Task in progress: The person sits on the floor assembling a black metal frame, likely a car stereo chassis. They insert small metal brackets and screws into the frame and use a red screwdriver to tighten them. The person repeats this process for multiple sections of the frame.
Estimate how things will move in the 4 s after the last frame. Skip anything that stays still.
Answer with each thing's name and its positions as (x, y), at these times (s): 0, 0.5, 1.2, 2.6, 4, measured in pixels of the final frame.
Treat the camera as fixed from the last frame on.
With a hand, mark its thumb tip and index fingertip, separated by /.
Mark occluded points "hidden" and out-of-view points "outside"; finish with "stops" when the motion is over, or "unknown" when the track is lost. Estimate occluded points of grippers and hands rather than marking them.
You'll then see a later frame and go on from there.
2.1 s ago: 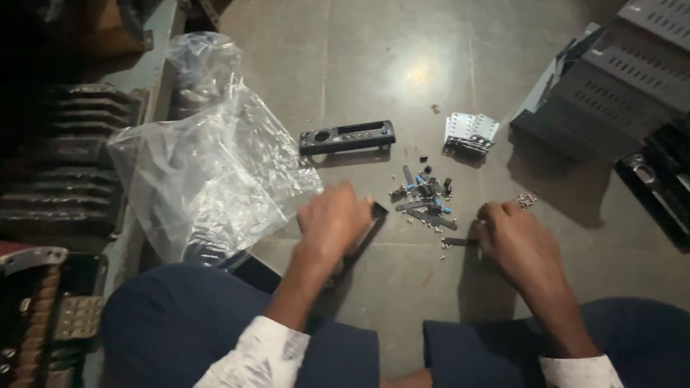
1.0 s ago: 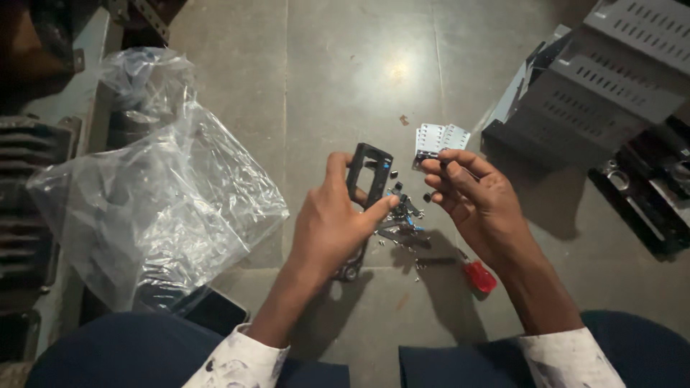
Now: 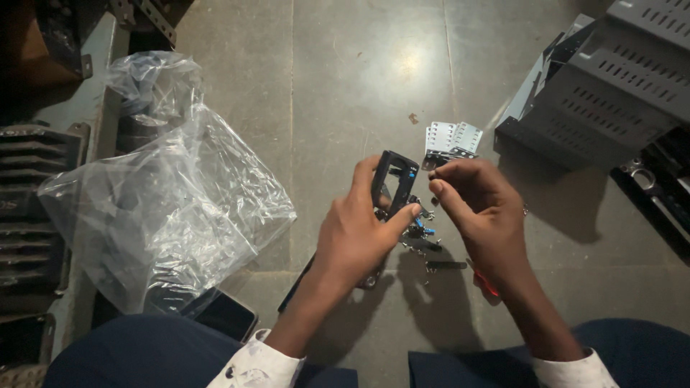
black stereo faceplate with silver rings: (388, 213) (395, 215) (393, 207) (393, 216) (339, 120)
left hand: (418, 206)/(383, 158) (420, 216)/(391, 160) (410, 216)/(387, 158) (423, 205)/(395, 159) (335, 129)/(337, 76)
right hand: (437, 186)/(439, 175) (424, 191)/(426, 183) (422, 194)/(427, 180) (440, 177)/(435, 164) (465, 194)/(466, 188)

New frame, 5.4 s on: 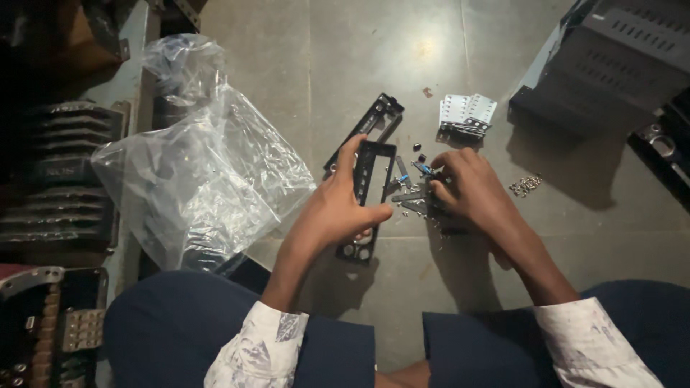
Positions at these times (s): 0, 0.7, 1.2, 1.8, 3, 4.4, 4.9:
black stereo faceplate frame: (367, 202) (365, 183) (384, 187) (406, 167) (395, 122) stops
small blue and silver push switch: hidden (437, 178) hidden hidden (420, 178) stops
left hand: (383, 210)/(352, 137) (354, 135)/(348, 137) (359, 146)/(371, 138) (360, 152)/(359, 134) (386, 150)/(405, 127) (429, 186)/(404, 136) (430, 184)/(405, 136)
right hand: (432, 185)/(436, 165) (442, 174)/(443, 166) (414, 195)/(408, 170) (457, 149)/(462, 144) (435, 190)/(434, 170) stops

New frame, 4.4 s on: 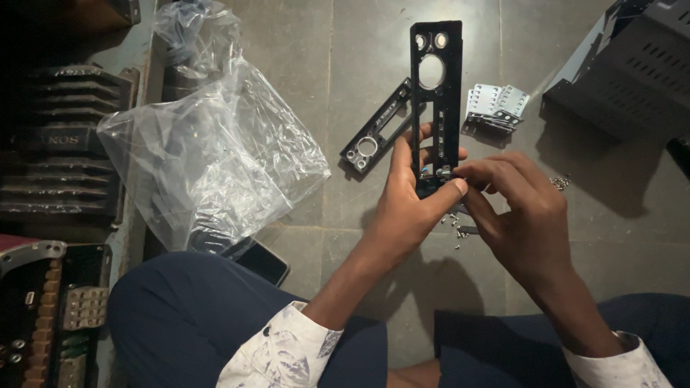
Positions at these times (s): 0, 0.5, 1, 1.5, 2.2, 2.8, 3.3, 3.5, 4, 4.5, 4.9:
black stereo faceplate frame: (436, 108) (437, 109) (435, 108) (380, 90) (389, 89) (456, 111) (473, 122) (476, 124) (477, 127) (487, 127) (487, 129)
small blue and silver push switch: (444, 172) (443, 173) (442, 172) (402, 150) (410, 151) (449, 182) (440, 192) stops
left hand: (460, 183)/(435, 127) (460, 181)/(435, 128) (459, 181)/(435, 129) (417, 152)/(390, 111) (427, 155)/(400, 110) (468, 191)/(447, 133) (465, 210)/(457, 149) (465, 211)/(458, 149) (462, 212)/(451, 149) (462, 213)/(453, 143) (462, 213)/(454, 149)
right hand: (462, 189)/(464, 172) (460, 188)/(462, 171) (457, 187)/(460, 166) (438, 222)/(438, 211) (435, 212)/(439, 206) (470, 186)/(473, 180) (467, 200)/(465, 188) (468, 201)/(466, 188) (463, 203)/(461, 184) (461, 200)/(467, 189) (461, 198)/(472, 193)

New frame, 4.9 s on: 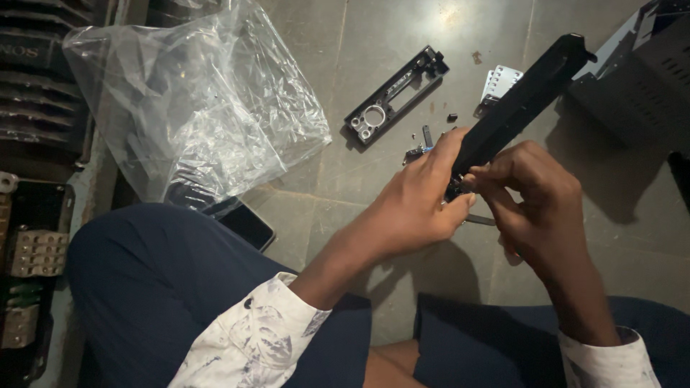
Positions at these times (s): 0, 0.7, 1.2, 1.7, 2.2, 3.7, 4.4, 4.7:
black stereo faceplate frame: (515, 111) (505, 107) (488, 98) (449, 76) (448, 75) (482, 77) (515, 78) (522, 84)
red stubby screwdriver: (517, 244) (517, 244) (517, 244) (517, 236) (555, 182) (491, 164) (485, 182) (481, 189)
small blue and silver push switch: (456, 176) (454, 174) (467, 172) (449, 146) (447, 146) (450, 152) hidden hidden
left hand: (471, 198)/(474, 129) (472, 191)/(465, 125) (483, 182)/(475, 127) (461, 152)/(447, 104) (462, 158)/(444, 105) (464, 164)/(448, 100) (462, 169)/(463, 93) (455, 173)/(469, 96)
right hand: (470, 182)/(482, 178) (477, 173)/(491, 177) (486, 175)/(490, 164) (507, 206)/(523, 198) (555, 156)/(545, 142) (491, 180)/(497, 160) (474, 188)/(492, 170) (499, 171)/(469, 194)

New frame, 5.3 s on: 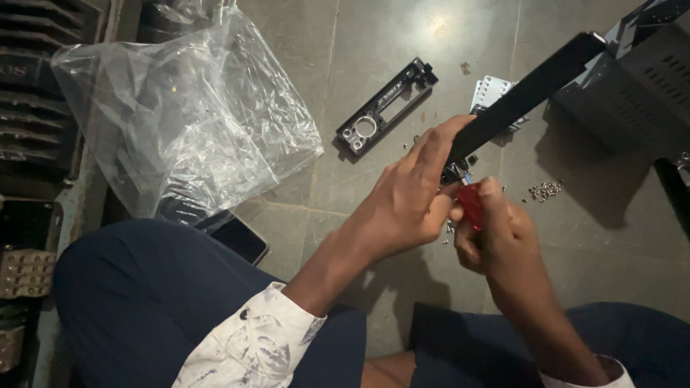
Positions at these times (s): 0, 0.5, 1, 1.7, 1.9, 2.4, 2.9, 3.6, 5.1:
red stubby screwdriver: (470, 203) (475, 202) (473, 200) (473, 192) (467, 197) (462, 199) (464, 191) (463, 201) (454, 194)
right hand: (483, 188)/(455, 215) (490, 179)/(456, 207) (498, 177)/(459, 208) (468, 197)/(478, 190) (468, 189)/(467, 188) (463, 187)/(455, 195) (477, 188)/(458, 207) (486, 182)/(449, 200) (468, 186)/(453, 204)

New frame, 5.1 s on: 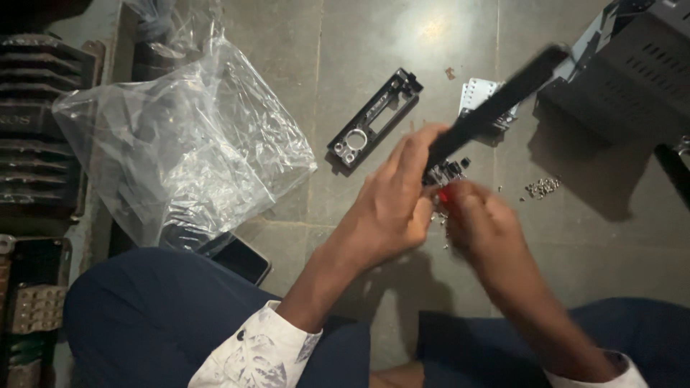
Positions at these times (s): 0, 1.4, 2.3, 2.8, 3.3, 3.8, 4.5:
black stereo faceplate frame: (492, 110) (489, 112) (486, 108) (493, 113) (439, 97) (432, 104) (448, 120)
red stubby screwdriver: (446, 196) (451, 203) (456, 190) (446, 198) (482, 186) (494, 204) (482, 214)
small blue and silver push switch: hidden hidden hidden hidden (417, 165) (441, 179) hidden
left hand: (419, 193)/(436, 123) (418, 196)/(432, 129) (416, 194)/(430, 124) (417, 197)/(437, 127) (435, 175)/(415, 119) (422, 166)/(436, 137) (434, 181)/(443, 147)
right hand: (458, 187)/(446, 207) (471, 179)/(440, 210) (447, 199)/(465, 188) (463, 192)/(444, 202) (496, 170)/(474, 179) (458, 204)/(461, 173) (452, 220)/(451, 186)

